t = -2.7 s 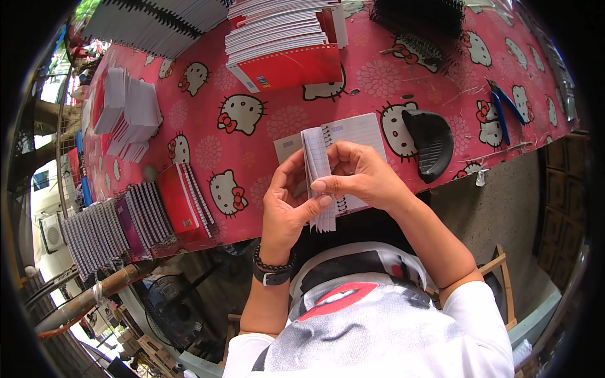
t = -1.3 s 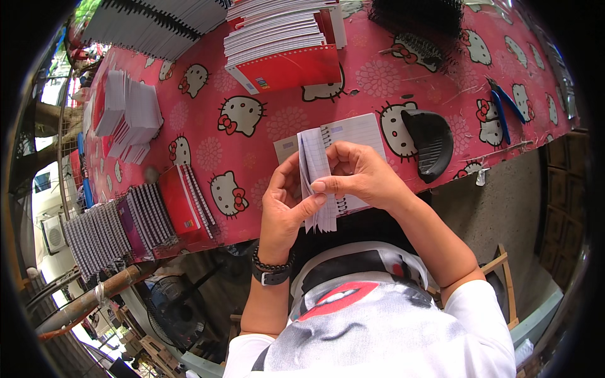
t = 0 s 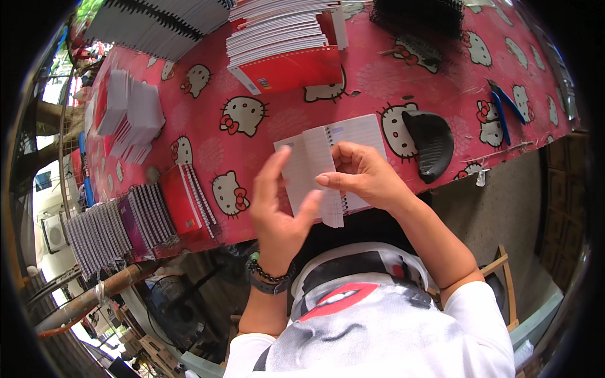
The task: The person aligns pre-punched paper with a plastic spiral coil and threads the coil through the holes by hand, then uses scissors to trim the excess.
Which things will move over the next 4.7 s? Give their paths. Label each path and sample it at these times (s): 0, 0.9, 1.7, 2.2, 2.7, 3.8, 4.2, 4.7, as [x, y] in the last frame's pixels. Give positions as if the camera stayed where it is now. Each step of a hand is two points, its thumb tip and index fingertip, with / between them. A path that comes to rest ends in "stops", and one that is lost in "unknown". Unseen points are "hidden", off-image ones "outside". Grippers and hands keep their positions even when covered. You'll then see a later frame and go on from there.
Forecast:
left hand: [314, 193]/[281, 153] [332, 199]/[301, 149] [332, 198]/[296, 148] [325, 198]/[296, 148] [340, 194]/[304, 148] [338, 200]/[304, 148] [335, 199]/[301, 148] [287, 177]/[242, 149]
right hand: [319, 179]/[323, 169] [319, 184]/[321, 171] [319, 185]/[321, 171] [319, 184]/[321, 170] [319, 182]/[321, 167] [318, 188]/[322, 170] [317, 187]/[321, 170] [335, 172]/[334, 161]

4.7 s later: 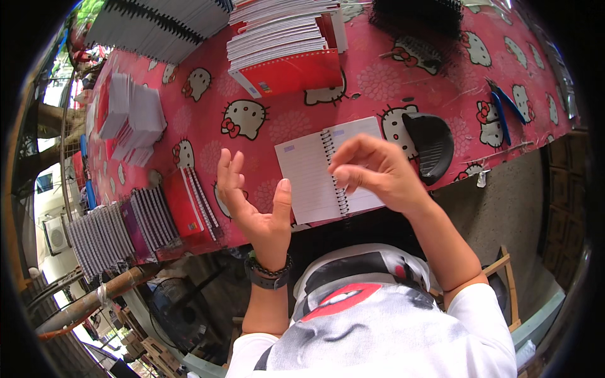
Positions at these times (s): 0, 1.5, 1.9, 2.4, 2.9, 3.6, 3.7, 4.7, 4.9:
spiral notebook with white lined pages: [334, 172] [326, 180] stops
left hand: [288, 180]/[243, 152] [341, 208]/[314, 151] [339, 207]/[311, 151] [333, 207]/[308, 151] [328, 207]/[305, 154] [322, 207]/[303, 156] stops
right hand: [337, 175]/[336, 164] [318, 192]/[320, 165] [322, 195]/[320, 169] [317, 196]/[319, 173] [315, 196]/[320, 175] stops

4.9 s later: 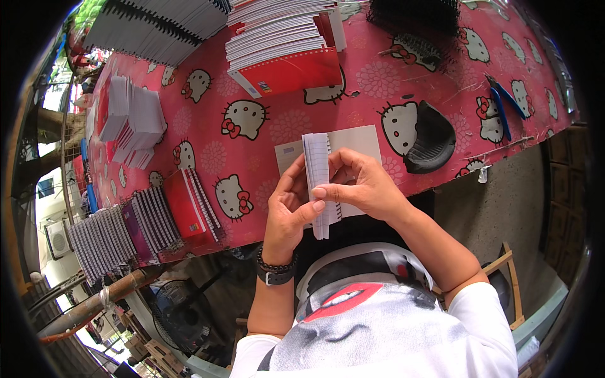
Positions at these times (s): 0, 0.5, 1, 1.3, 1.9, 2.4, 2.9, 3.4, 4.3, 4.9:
right hand: [315, 195]/[322, 176] [317, 193]/[322, 173] [313, 195]/[309, 175] [319, 192]/[319, 175] stops

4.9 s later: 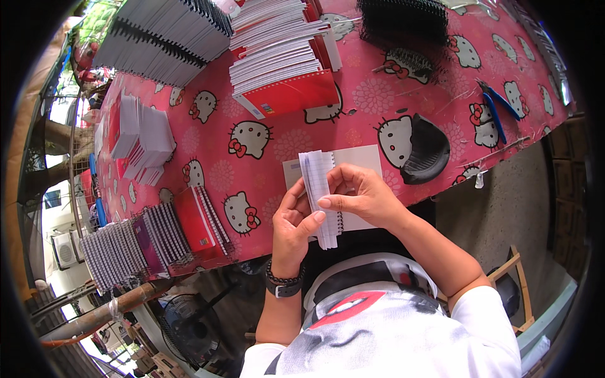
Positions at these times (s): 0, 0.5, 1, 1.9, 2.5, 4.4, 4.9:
left hand: [322, 214]/[308, 175] [334, 211]/[309, 171] [335, 215]/[311, 171] [327, 216]/[307, 173] [330, 218]/[310, 176] unknown

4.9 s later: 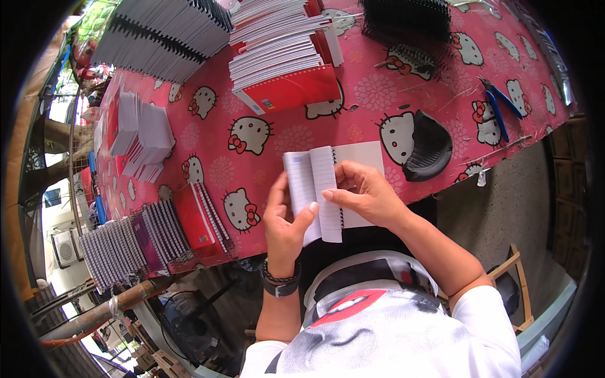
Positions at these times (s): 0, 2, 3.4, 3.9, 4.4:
left hand: [315, 203]/[286, 168] [329, 211]/[312, 170] stops

